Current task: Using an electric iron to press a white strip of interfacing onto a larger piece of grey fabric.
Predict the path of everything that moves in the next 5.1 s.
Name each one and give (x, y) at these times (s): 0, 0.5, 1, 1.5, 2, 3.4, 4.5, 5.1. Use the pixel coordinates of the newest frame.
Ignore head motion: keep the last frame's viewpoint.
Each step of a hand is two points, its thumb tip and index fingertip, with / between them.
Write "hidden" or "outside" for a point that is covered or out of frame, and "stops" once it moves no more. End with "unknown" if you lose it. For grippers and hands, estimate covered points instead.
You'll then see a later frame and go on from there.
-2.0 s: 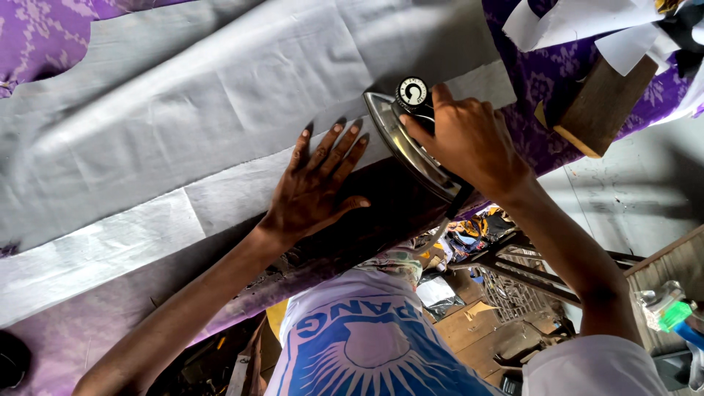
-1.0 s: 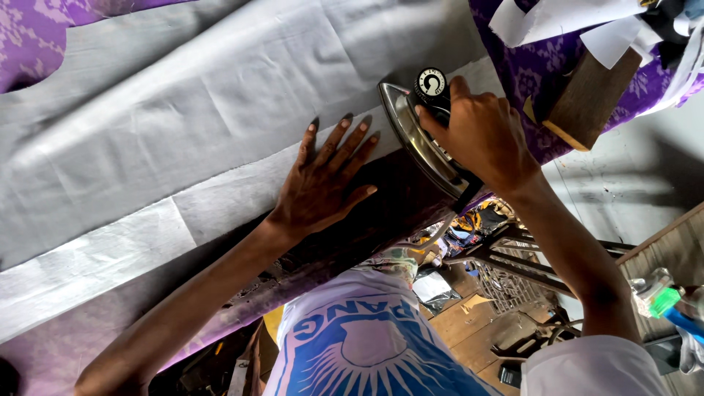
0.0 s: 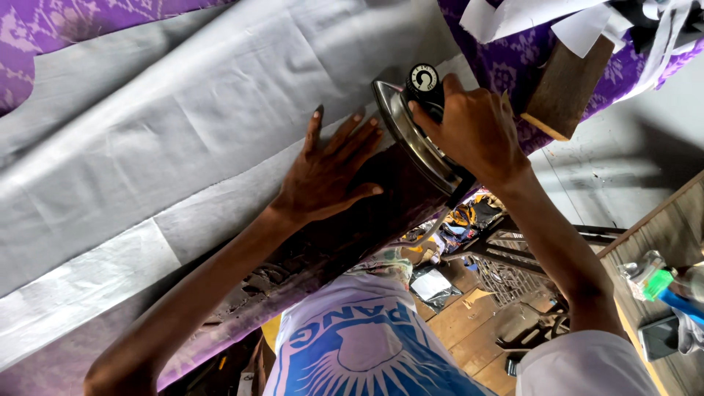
electric iron with black handle: (430, 130) (447, 121) (448, 120) (455, 117) (459, 116) (488, 106) (498, 108) (492, 97)
left hand: (383, 187)/(382, 131) (387, 191)/(383, 129) (401, 181)/(402, 118) (401, 182)/(405, 119) (422, 170)/(422, 103) (422, 170)/(423, 108) (449, 152)/(444, 90) (449, 146)/(447, 83)
right hand: (410, 103)/(445, 95) (429, 94)/(463, 89) (430, 95)/(464, 85) (439, 92)/(476, 83) (444, 88)/(478, 82) (476, 74)/(510, 69) (487, 71)/(523, 73) (480, 56)/(514, 55)

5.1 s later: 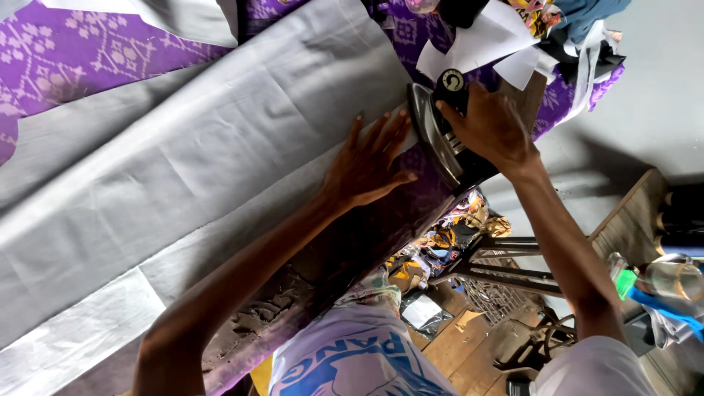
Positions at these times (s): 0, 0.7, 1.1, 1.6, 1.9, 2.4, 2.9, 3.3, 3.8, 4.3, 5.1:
electric iron with black handle: (452, 131) (433, 134) (429, 133) (406, 144) (380, 155) (386, 152) (387, 153) (387, 154) (385, 155) (385, 152) (361, 158)
left hand: (420, 176)/(412, 122) (419, 167)/(401, 101) (360, 214)/(365, 164) (338, 228)/(344, 173) (337, 228)/(343, 173) (338, 228)/(344, 174) (338, 228)/(348, 175) (339, 227)/(348, 174) (343, 227)/(345, 170) (340, 225)/(344, 169) (335, 227)/(328, 158)
right hand: (437, 98)/(466, 96) (415, 104)/(438, 106) (415, 106)/(439, 106) (388, 122)/(406, 121) (356, 136)/(385, 117) (362, 131)/(389, 110) (366, 129)/(392, 111) (364, 130)/(394, 117) (366, 132)/(392, 114) (367, 133)/(394, 109) (335, 144)/(365, 114)

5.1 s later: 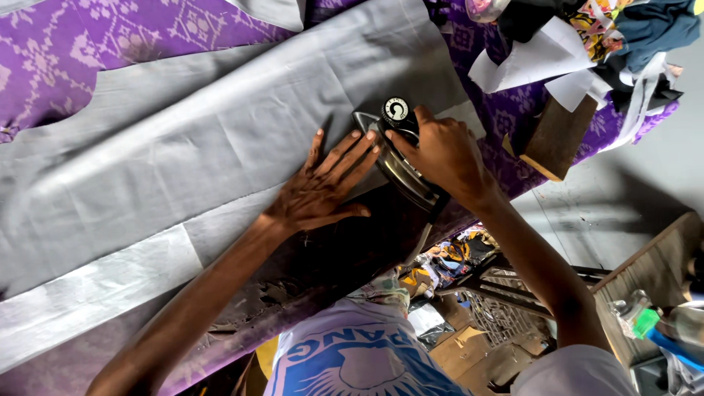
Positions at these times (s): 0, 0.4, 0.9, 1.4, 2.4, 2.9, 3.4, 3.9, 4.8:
electric iron with black handle: (408, 154) (424, 158) (439, 163) (447, 165) (462, 161) (465, 158) (471, 155) (471, 156) (481, 156)
left hand: (375, 216)/(380, 149) (377, 217)/(387, 155) (378, 216)/(391, 162) (391, 214)/(390, 165) (408, 221)/(409, 161) (426, 211)/(424, 152) (423, 211)/(422, 151) (430, 197)/(429, 144) (437, 186)/(428, 144)
right hand: (387, 137)/(419, 112) (405, 139)/(436, 117) (425, 139)/(454, 125) (433, 140)/(463, 125) (448, 136)/(482, 130) (453, 132)/(484, 130) (459, 131)/(492, 126) (462, 130)/(495, 128) (470, 129)/(498, 128)

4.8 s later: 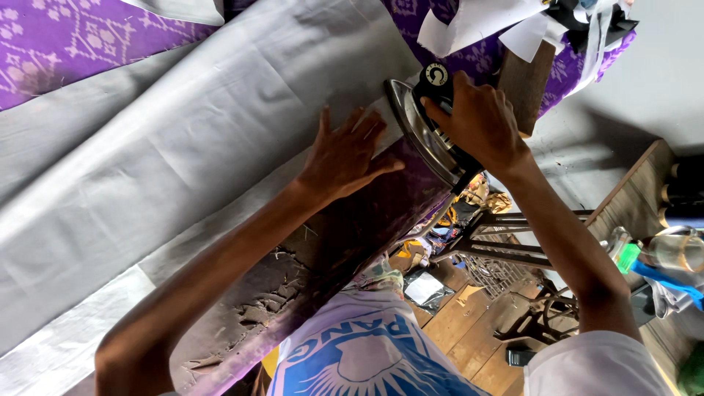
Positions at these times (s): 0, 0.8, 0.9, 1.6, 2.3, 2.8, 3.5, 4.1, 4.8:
electric iron with black handle: (440, 126) (449, 124) (448, 125) (454, 120) (475, 112) (431, 121) (431, 122) (310, 176) (296, 185)
left hand: (399, 168)/(384, 123) (405, 171)/(395, 117) (405, 171)/(396, 118) (405, 170)/(395, 116) (406, 170)/(397, 118) (399, 167)/(393, 105) (247, 228)/(258, 190) (244, 236)/(235, 190) (241, 229)/(227, 187)
right hand: (424, 100)/(452, 94) (432, 98)/(464, 94) (433, 99)/(466, 93) (439, 93)/(472, 88) (459, 84)/(486, 77) (413, 94)/(438, 84) (414, 92)/(439, 85) (288, 166)/(308, 124) (269, 180)/(294, 134)

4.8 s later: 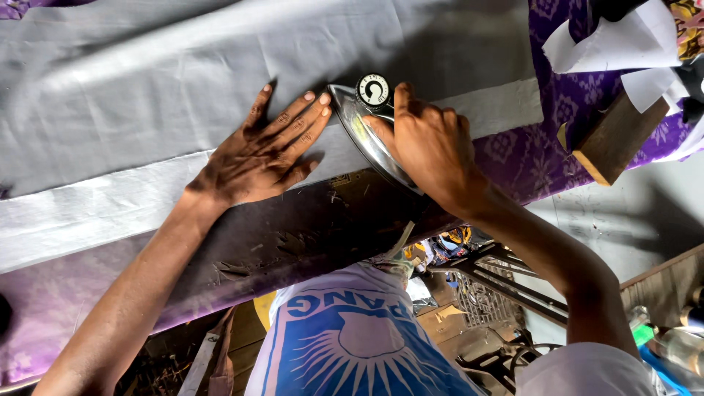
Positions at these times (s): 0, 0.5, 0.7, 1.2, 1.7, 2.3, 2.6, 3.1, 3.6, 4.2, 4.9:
electric iron with black handle: (388, 136) (394, 137) (401, 141) (414, 137) (404, 131) (404, 133) (404, 132) (408, 132) (448, 122) (418, 152) (422, 153)
left hand: (321, 157)/(330, 110) (318, 157)/(334, 115) (318, 158)/(334, 114) (316, 161)/(322, 100) (316, 159)/(325, 102) (317, 161)/(328, 105) (317, 161)/(328, 107) (318, 159)/(335, 114) (323, 169)/(352, 132) (329, 181)/(363, 145) (361, 221)/(379, 149)
right hand: (368, 120)/(407, 86) (375, 123)/(416, 88) (384, 121)/(422, 83) (397, 144)/(430, 118) (384, 152)/(410, 113) (383, 149)/(418, 117) (384, 155)/(416, 116) (392, 150)/(422, 116) (427, 115)/(473, 108) (399, 135)/(434, 106) (404, 137)/(444, 109)

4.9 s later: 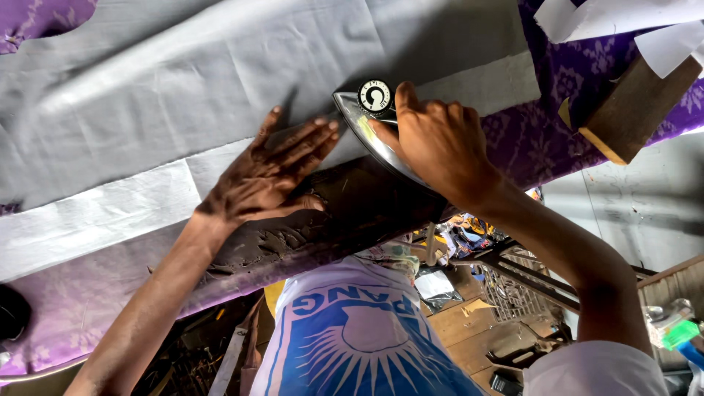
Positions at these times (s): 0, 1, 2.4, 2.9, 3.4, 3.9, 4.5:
electric iron with black handle: (392, 141) (398, 141) (428, 131) (435, 129) (450, 126) (461, 125) (488, 126)
left hand: (329, 215)/(343, 140) (334, 213)/(347, 142) (360, 209)/(370, 137) (368, 206)/(386, 136) (372, 206)/(390, 131) (371, 210)/(390, 133) (404, 144)/(400, 125)
right hand: (370, 126)/(411, 93) (377, 123)/(418, 91) (407, 112)/(448, 87) (416, 111)/(458, 84) (425, 106)/(470, 85) (439, 105)/(482, 86) (476, 98)/(517, 90)

